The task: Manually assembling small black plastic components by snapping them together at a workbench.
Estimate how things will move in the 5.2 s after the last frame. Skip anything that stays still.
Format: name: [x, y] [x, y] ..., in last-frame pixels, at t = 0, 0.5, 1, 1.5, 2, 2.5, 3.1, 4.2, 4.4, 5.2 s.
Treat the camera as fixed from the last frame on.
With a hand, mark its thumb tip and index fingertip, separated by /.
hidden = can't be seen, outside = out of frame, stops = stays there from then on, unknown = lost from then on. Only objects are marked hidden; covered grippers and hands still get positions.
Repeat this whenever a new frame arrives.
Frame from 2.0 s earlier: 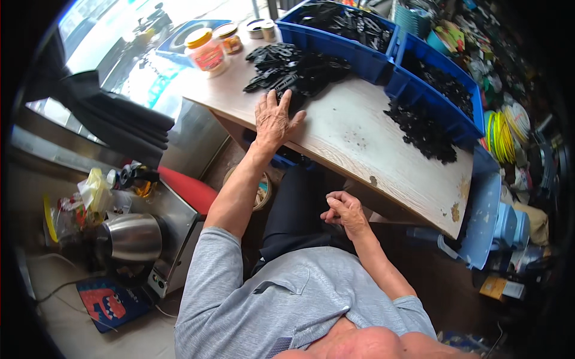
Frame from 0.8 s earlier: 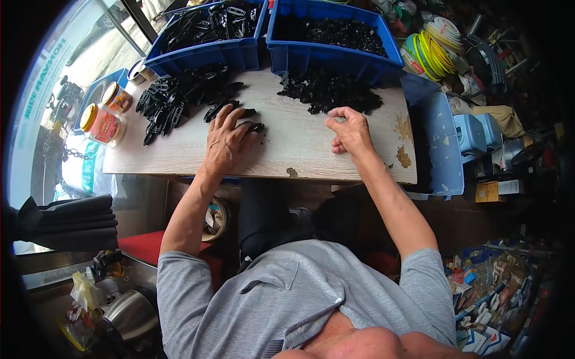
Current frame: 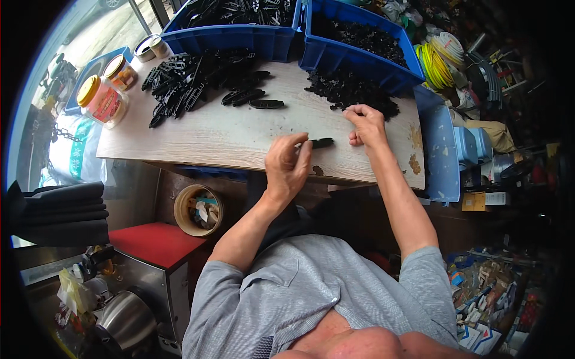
oblong black plastic housing: [317, 144] [305, 128] [305, 128] [305, 128] [312, 127] [317, 134] [331, 145] [357, 137] [412, 132] hidden
oblong black plastic housing: [267, 104] [267, 104] [267, 104] [267, 104] [267, 104] [267, 104] [267, 104] [267, 104] [278, 103] [282, 113]
small black plastic clip: [345, 111] [352, 118] [343, 130] [339, 136] [343, 138] [341, 135] [341, 139] hidden hidden hidden
left hand: [307, 145]/[305, 138] [310, 122]/[308, 113] [338, 132]/[342, 134] [333, 136]/[335, 137] [329, 148]/[325, 136] [310, 143]/[311, 132] [340, 150]/[339, 144] [304, 124]/[299, 113] [273, 112]/[270, 100] [335, 112]/[335, 109]
right hand: [344, 113]/[345, 113] [353, 120]/[354, 118] [347, 135]/[347, 129] [344, 140]/[342, 130] [352, 137]/[350, 136] [352, 137]/[350, 134] [348, 142]/[350, 136] [374, 137]/[370, 155] [422, 131]/[415, 136] [375, 130]/[374, 132]

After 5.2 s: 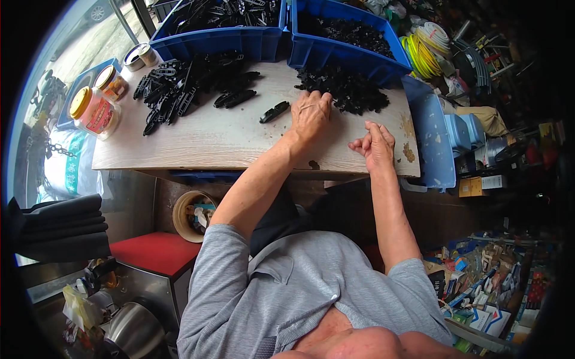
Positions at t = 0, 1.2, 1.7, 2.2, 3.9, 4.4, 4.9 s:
oblong black plastic housing: [275, 112] [300, 119] [317, 136] [322, 135] hidden hidden hidden
oblong black plastic housing: [241, 99] [241, 99] [241, 99] [241, 99] [271, 104] stops
left hand: [326, 107]/[326, 105] [297, 126]/[293, 117] [327, 139]/[324, 132] [319, 130]/[320, 133] [270, 110]/[263, 105] [264, 108]/[260, 104] [303, 128]/[299, 120]
right hand: [367, 122]/[366, 125] [343, 122]/[339, 120] [334, 128]/[333, 125] [331, 128]/[330, 137] [330, 106]/[332, 107] [310, 109]/[311, 107] [317, 111]/[319, 113]

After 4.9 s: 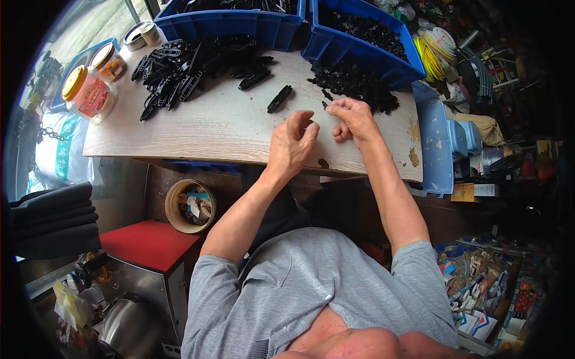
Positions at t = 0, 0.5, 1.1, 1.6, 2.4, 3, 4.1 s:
oblong black plastic housing: [279, 99] [279, 99] [279, 99] [289, 97] [315, 123] [323, 124] [325, 128]
small black plastic clip: [325, 105] [325, 117] [327, 120] [326, 120] [328, 119] hidden hidden
left hand: [315, 124]/[310, 115] [323, 112]/[323, 114] [323, 116]/[319, 122] [283, 103]/[280, 93] [326, 128]/[324, 122] [318, 117]/[319, 122] [323, 124]/[322, 125]
right hand: [329, 107]/[330, 109] [327, 120]/[325, 121] [329, 125]/[326, 119] [337, 119]/[334, 115] [334, 121]/[334, 116] [332, 118]/[329, 118] [334, 122]/[334, 119]

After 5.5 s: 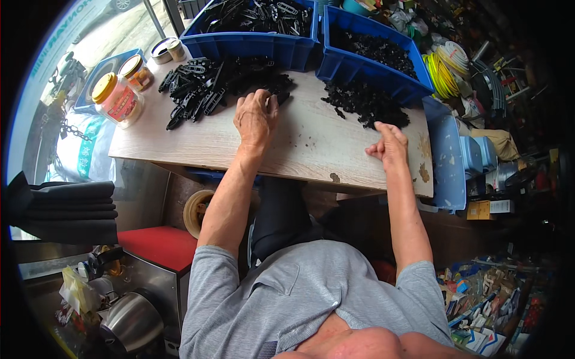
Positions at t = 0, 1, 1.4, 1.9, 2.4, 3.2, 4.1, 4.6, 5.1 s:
oblong black plastic housing: [269, 102] [291, 116] [291, 116] [291, 116] [303, 126] [325, 138] [327, 138] [329, 138] [334, 142]
left hand: [274, 100]/[270, 98] [327, 135]/[327, 122] [322, 125]/[325, 127] [316, 126]/[307, 123] [298, 138]/[298, 128] [336, 145]/[335, 137] [331, 145]/[332, 137] [333, 143]/[334, 140] [327, 137]/[329, 139]
right hand: [379, 122]/[380, 126] [341, 128]/[338, 133] [340, 130]/[335, 128] [337, 131]/[336, 130] [340, 130]/[340, 130] [344, 137]/[344, 133] [342, 137]/[343, 133] [342, 137]/[342, 133] [337, 137]/[340, 150]

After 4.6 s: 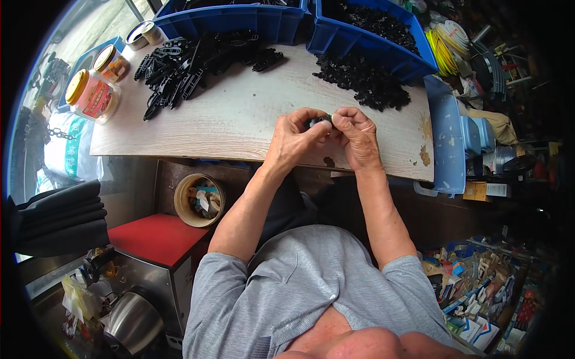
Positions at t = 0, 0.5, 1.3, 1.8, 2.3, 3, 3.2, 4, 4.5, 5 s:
oblong black plastic housing: [270, 62] [270, 62] [270, 62] [270, 62] [270, 62] [283, 66] [273, 71] [336, 125] [334, 125] [338, 129]
left hand: [326, 124]/[326, 120] [318, 118]/[321, 119] [314, 84]/[315, 80] [337, 115]/[337, 119] [333, 116]/[335, 120] [272, 78]/[275, 66] [268, 79]/[266, 69] [341, 132]/[337, 122] [342, 125]/[339, 123] [333, 122]/[335, 125]
right hand: [336, 118]/[336, 113] [330, 118]/[333, 132] [406, 113]/[402, 117] [348, 112]/[346, 111] [347, 114]/[344, 111] [353, 116]/[351, 117] [354, 117]/[352, 117] [356, 118]/[356, 116] [350, 121]/[350, 118] [343, 122]/[344, 136]

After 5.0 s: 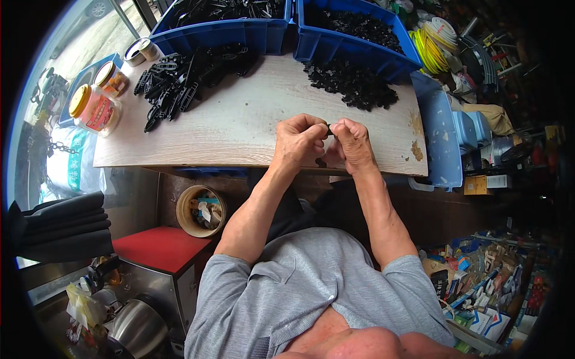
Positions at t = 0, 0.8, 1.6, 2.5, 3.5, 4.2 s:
oblong black plastic housing: hidden hidden hidden hidden [258, 64] [325, 119]
small black plastic clip: hidden [306, 72] [325, 115] [326, 119] [331, 119] [343, 116]
left hand: [323, 125]/[325, 127] [311, 93]/[313, 87] [320, 110]/[322, 115] [259, 77]/[257, 69] [253, 83]/[255, 65] [324, 125]/[321, 116]
right hand: [332, 123]/[335, 137] [413, 117]/[406, 124] [331, 117]/[331, 111] [335, 118]/[335, 117] [341, 118]/[339, 117] [348, 116]/[346, 113]

